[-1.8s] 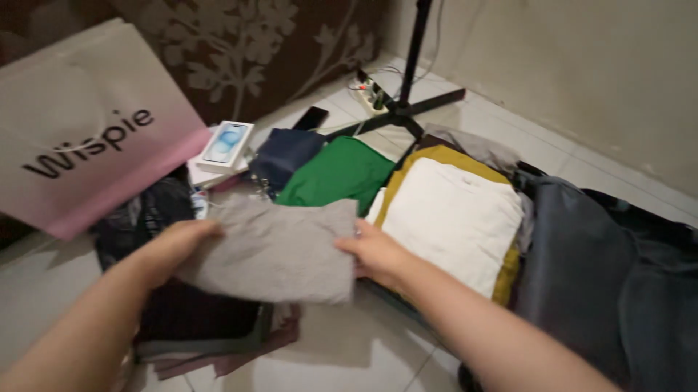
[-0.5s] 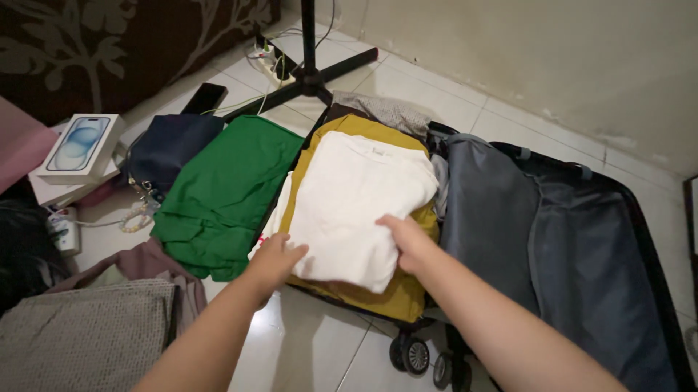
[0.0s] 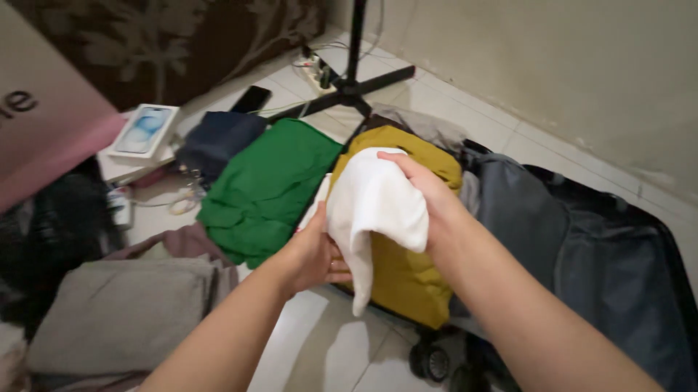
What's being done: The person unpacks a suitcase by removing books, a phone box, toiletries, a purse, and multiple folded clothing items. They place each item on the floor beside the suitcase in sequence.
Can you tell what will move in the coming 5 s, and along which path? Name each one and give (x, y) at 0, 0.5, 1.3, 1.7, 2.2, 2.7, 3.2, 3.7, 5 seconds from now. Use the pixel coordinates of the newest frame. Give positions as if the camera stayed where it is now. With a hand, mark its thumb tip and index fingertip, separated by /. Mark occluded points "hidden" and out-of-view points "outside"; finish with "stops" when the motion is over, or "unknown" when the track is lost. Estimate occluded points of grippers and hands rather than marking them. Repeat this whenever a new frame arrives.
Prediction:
folded gray knit garment: (122, 316) (95, 317) outside outside outside stops
stack of mauve, black and pale green clothes: (196, 256) (195, 305) (112, 360) outside outside stops
plain white T-shirt: (373, 212) (268, 210) (85, 262) (117, 240) (86, 266) (43, 261) (154, 307) stops
mustard yellow shirt: (404, 261) (404, 261) (404, 261) (404, 261) (404, 261) (404, 261) (404, 261) (386, 209) (382, 162)
left hand: (323, 201)/(361, 229) (231, 274)/(214, 256) (148, 338)/(130, 326) (85, 363)/outside (1, 247)/(62, 242) outside (136, 287)/(142, 289) (333, 245)/(330, 236) (292, 99)/(301, 106)
right hand: (382, 155)/(363, 165) (287, 140)/(269, 151) (80, 212)/(73, 227) (98, 193)/(98, 207) (80, 189)/(72, 205) (115, 211)/(113, 205) (291, 259)/(288, 249) (439, 224)/(440, 220) (464, 169)/(456, 163)

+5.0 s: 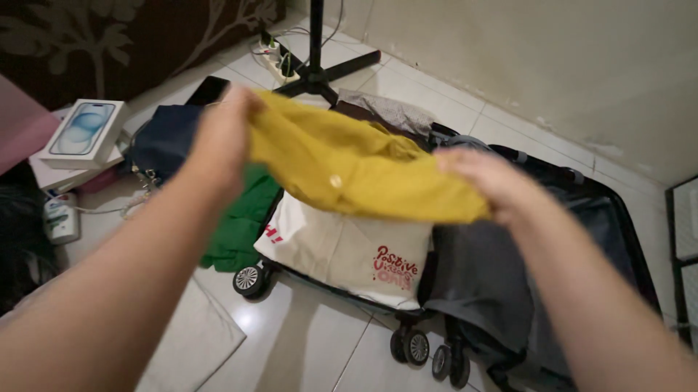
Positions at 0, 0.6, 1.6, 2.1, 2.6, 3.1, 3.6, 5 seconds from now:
mustard yellow shirt: (354, 163) outside (151, 258) stops
white collared shirt with pink lettering: (349, 250) (349, 250) (349, 250) (356, 223) (355, 229) (346, 228) (369, 217) (218, 214)
left hand: (249, 95)/(261, 104) outside (303, 227)/(291, 211) (303, 221)/(279, 206) (299, 246)/(281, 240) (286, 219)/(283, 233) (333, 175)/(341, 171) (111, 231)/(126, 234)
right hand: (441, 165)/(432, 159) (151, 190)/(131, 172) (403, 210)/(413, 212) (397, 227)/(410, 223) (390, 244)/(413, 269) (394, 274)/(396, 270) (397, 252)/(401, 284) (288, 163)/(289, 129)

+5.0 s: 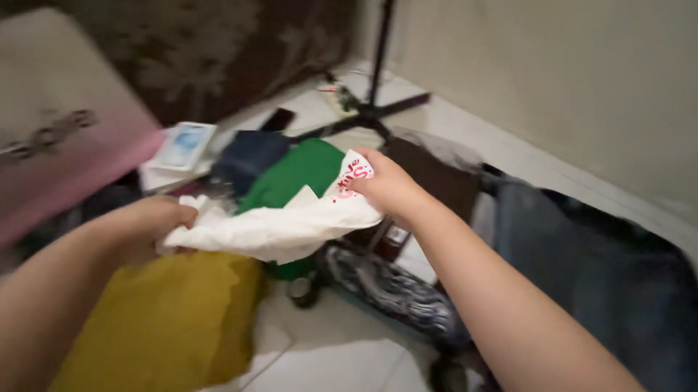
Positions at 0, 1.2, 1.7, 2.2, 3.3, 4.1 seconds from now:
white collared shirt with pink lettering: (278, 223) (196, 269) (196, 269) (196, 269) hidden hidden
brown AM/PM T-shirt: (431, 191) (431, 191) (421, 190) (423, 181) (162, 304) (162, 304)
black and white elephant-print garment: hidden hidden hidden (398, 219) (398, 219) (416, 210)
left hand: (195, 228)/(204, 232) (345, 234)/(338, 227) (346, 213)/(329, 213) (336, 203)/(331, 212) (92, 270)/(96, 264) (351, 233)/(341, 231)
right hand: (344, 185)/(347, 156) (455, 246)/(453, 257) (450, 244)/(449, 256) (488, 168)/(487, 159) (303, 283)/(297, 269) (455, 242)/(453, 246)

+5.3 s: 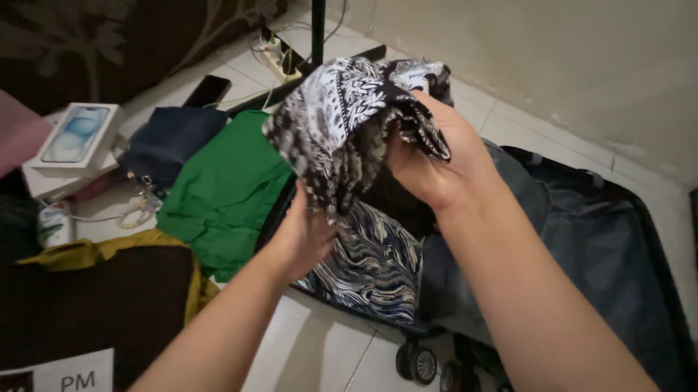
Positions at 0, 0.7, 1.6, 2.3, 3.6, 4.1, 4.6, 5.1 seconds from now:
black and white elephant-print garment: (349, 125) (202, 134) (79, 316) stops
blue swirl-patterned garment: (365, 261) (365, 261) (365, 261) (363, 255) (365, 228) (222, 189) (73, 306) (73, 306)
left hand: (305, 181)/(349, 204) (21, 117)/(58, 116) (191, 224)/(190, 223) (323, 245)/(301, 221) (317, 223)/(312, 228) (140, 171)/(163, 178) outside (268, 213)/(262, 201)
right hand: (404, 93)/(405, 96) (288, 92)/(279, 93) (348, 226)/(348, 213) (412, 243)/(433, 230) (410, 194)/(395, 187) (300, 174)/(289, 153) (214, 240)/(216, 231) (393, 193)/(387, 194)

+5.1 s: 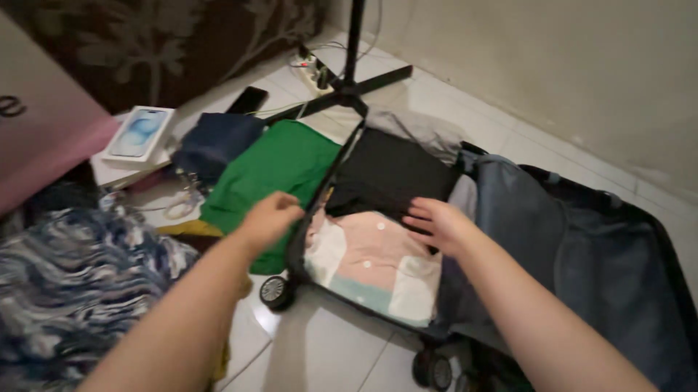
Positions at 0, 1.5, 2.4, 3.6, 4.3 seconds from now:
folded black garment: (393, 180) (414, 184) (416, 183) (376, 204) (215, 182)
left hand: (300, 213)/(294, 202) (321, 220)/(325, 215) (348, 238)/(353, 240) (322, 191)/(353, 195) (132, 152)/(116, 145)
right hand: (420, 200)/(414, 202) (452, 212)/(457, 216) (452, 212)/(453, 222) (431, 149)/(414, 142) (304, 178)/(301, 155)

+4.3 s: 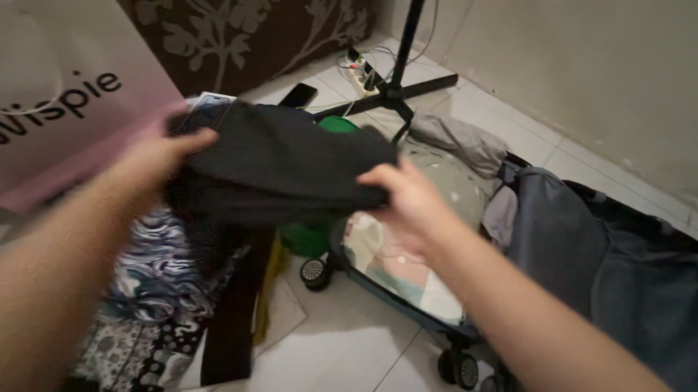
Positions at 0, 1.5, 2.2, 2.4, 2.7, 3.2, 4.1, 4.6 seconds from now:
folded black garment: (278, 169) (301, 211) stops
folded gray knit garment: (460, 142) (460, 142) (493, 142) (502, 143) (480, 176) (407, 246) (236, 220) outside
left hand: (212, 132)/(195, 124) (389, 229)/(394, 202) (395, 215)/(396, 192) (393, 219)/(397, 196) (391, 231)/(389, 208) (344, 214)/(376, 212) (211, 186)/(280, 216) outside
right hand: (367, 175)/(364, 153) (506, 222)/(514, 209) (508, 176)/(513, 155) (496, 188)/(500, 167) (473, 218)/(469, 212) (456, 251)/(428, 243) (269, 286)/(279, 227) outside

